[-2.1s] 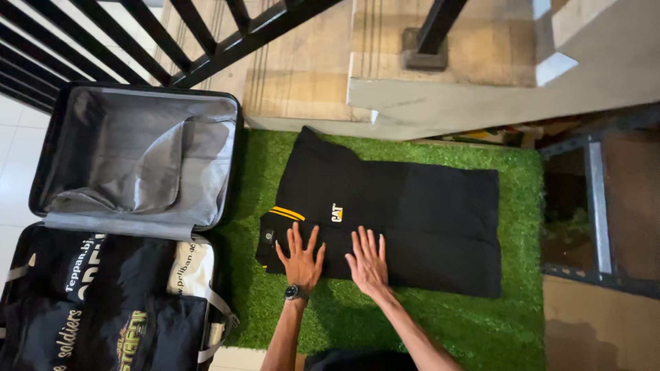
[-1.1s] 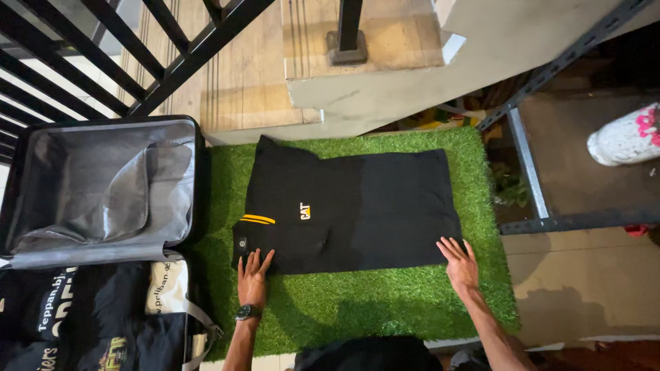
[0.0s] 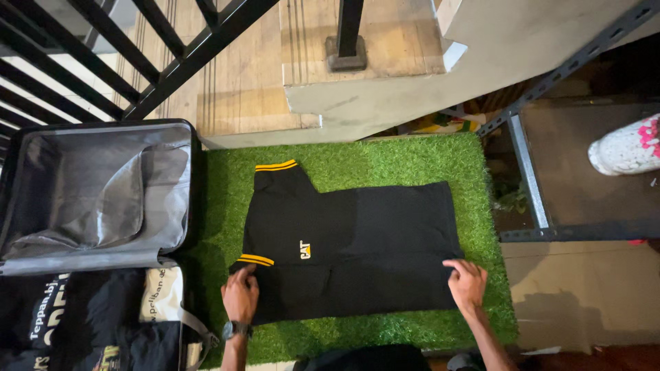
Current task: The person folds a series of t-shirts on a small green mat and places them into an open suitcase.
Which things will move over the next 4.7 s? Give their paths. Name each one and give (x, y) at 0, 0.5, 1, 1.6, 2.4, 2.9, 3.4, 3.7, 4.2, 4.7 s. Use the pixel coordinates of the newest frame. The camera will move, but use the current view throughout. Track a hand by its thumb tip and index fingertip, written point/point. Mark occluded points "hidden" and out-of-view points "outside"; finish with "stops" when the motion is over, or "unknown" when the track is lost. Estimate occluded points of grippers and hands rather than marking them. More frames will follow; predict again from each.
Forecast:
black polo shirt with yellow stripes: (349, 253) (353, 255) (348, 255) (348, 257) (348, 262) (349, 282) (350, 285) (350, 285) (348, 285) (347, 281)
left hand: (252, 278)/(253, 268) (255, 205)/(247, 197) (260, 199)/(249, 201) (256, 200)/(245, 204) (237, 231)/(233, 235) (228, 284)/(231, 284) (244, 309)/(242, 307) (244, 317)/(242, 312) (247, 319)/(241, 315) (267, 317)/(265, 299)
right hand: (456, 269)/(445, 261) (436, 198)/(431, 183) (426, 194)/(429, 188) (423, 197)/(425, 192) (453, 220)/(453, 216) (465, 274)/(465, 267) (454, 304)/(449, 297) (454, 307)/(449, 298) (453, 307)/(450, 297) (453, 315)/(445, 290)

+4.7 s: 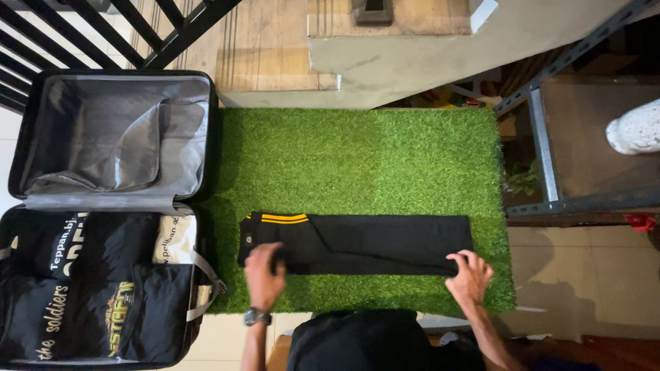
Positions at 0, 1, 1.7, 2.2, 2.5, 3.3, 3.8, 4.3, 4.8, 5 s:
left hand: (279, 263)/(278, 246) (344, 268)/(343, 261) (344, 267)/(345, 258) (345, 271)/(352, 261) (346, 274)/(356, 260) (270, 235)/(259, 236) (267, 242)/(262, 241) (270, 238)/(262, 223) (292, 235)/(283, 217) (298, 239)/(293, 222)
right hand: (457, 280)/(451, 256) (359, 261)/(361, 252) (432, 241)/(448, 223) (482, 253)/(485, 242) (451, 275)/(441, 263) (314, 242)/(320, 225) (321, 250)/(327, 231) (310, 261)/(309, 238) (308, 259)/(310, 234) (339, 241)/(347, 221)

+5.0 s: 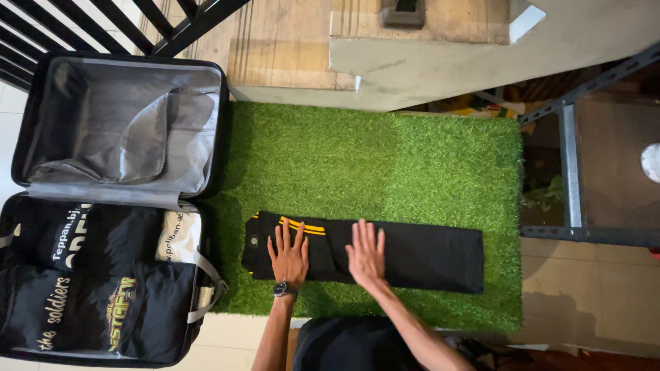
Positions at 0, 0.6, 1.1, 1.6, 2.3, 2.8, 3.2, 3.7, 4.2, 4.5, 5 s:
black polo shirt with yellow stripes: (364, 254) (364, 254) (368, 247) (367, 246) (367, 246) (365, 244) (364, 243) (365, 245) (366, 245) (367, 247) (341, 249)
left hand: (306, 241)/(302, 223) (305, 238)/(300, 219) (338, 236)/(335, 215) (341, 236)/(339, 216) (342, 235)/(340, 215) (342, 235)/(340, 216) (342, 234)/(340, 214) (341, 234)/(339, 214) (373, 275)/(379, 254) (331, 247)/(323, 225) (364, 241)/(373, 235)
right hand: (348, 244)/(358, 223) (444, 239)/(458, 222) (473, 217)/(482, 225) (470, 212)/(482, 226) (475, 239)/(487, 252) (469, 267)/(476, 272) (463, 266)/(473, 268) (467, 266)/(481, 265) (466, 252)/(470, 255) (471, 254)/(471, 246) (388, 257)/(399, 227)

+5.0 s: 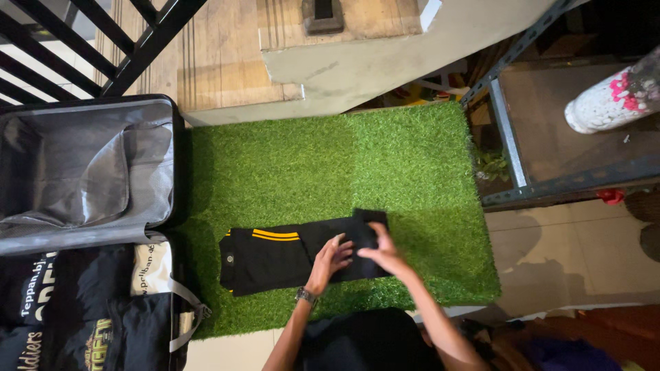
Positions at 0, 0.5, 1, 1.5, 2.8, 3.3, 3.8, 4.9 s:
black polo shirt with yellow stripes: (311, 254) (310, 255) (297, 255) (286, 259) (277, 258) (272, 254) (276, 258) (275, 288)
left hand: (334, 243)/(343, 237) (330, 244)/(324, 237) (271, 250)/(273, 245) (244, 258)/(233, 254) (224, 251)/(220, 250) (279, 249)/(276, 229) (252, 252)/(239, 233) (287, 324)/(285, 297)
right hand: (358, 254)/(366, 224) (466, 302)/(474, 311) (507, 370)/outside (343, 326)/(336, 326) (295, 255)/(303, 230) (297, 250)/(303, 228) (321, 249)/(339, 230) (336, 308)/(337, 266)

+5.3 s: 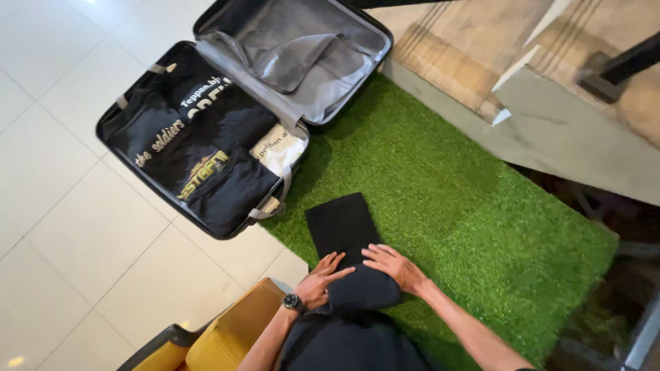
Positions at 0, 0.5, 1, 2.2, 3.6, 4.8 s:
black polo shirt with yellow stripes: (352, 250) (354, 239) (353, 231) (353, 225) (359, 229) (310, 190)
left hand: (324, 291)/(353, 269) (330, 268)/(330, 258) (334, 240)/(322, 239) (349, 229)/(344, 211) (349, 236)/(342, 226) (282, 186)/(290, 181)
right hand: (381, 274)/(366, 261) (380, 255)/(371, 249) (377, 221)/(384, 222) (352, 227)/(354, 207) (353, 237)/(361, 220) (322, 189)/(328, 169)

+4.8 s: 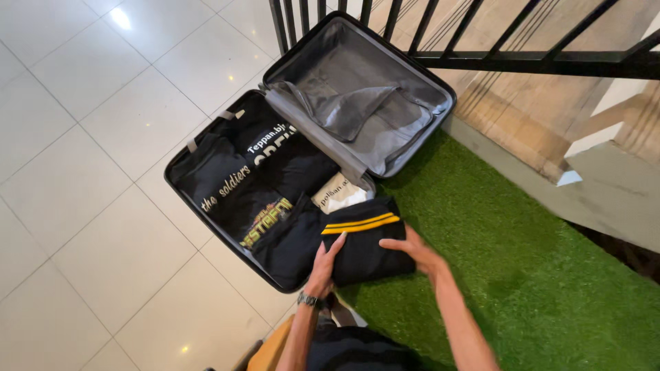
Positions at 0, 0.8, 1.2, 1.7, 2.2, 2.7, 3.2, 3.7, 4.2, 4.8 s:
black polo shirt with yellow stripes: (367, 242) (366, 176) (354, 184) (352, 195) (350, 199) (343, 194) (334, 192) stops
left hand: (340, 238)/(344, 230) (337, 215)/(330, 214) (335, 220)/(326, 220) (333, 221)/(325, 222) (322, 215)/(320, 213) (356, 202)/(342, 176) (358, 217)/(345, 179) (352, 210)/(352, 181) (367, 197)/(368, 174) (319, 168)/(324, 154)
right hand: (382, 244)/(383, 220) (378, 172)/(373, 151) (366, 173)/(357, 158) (361, 180)/(357, 177) (358, 186)/(361, 164) (355, 190)/(356, 178) (347, 175)/(357, 170) (367, 193)/(359, 172) (371, 205)/(385, 202) (335, 172)/(340, 156)

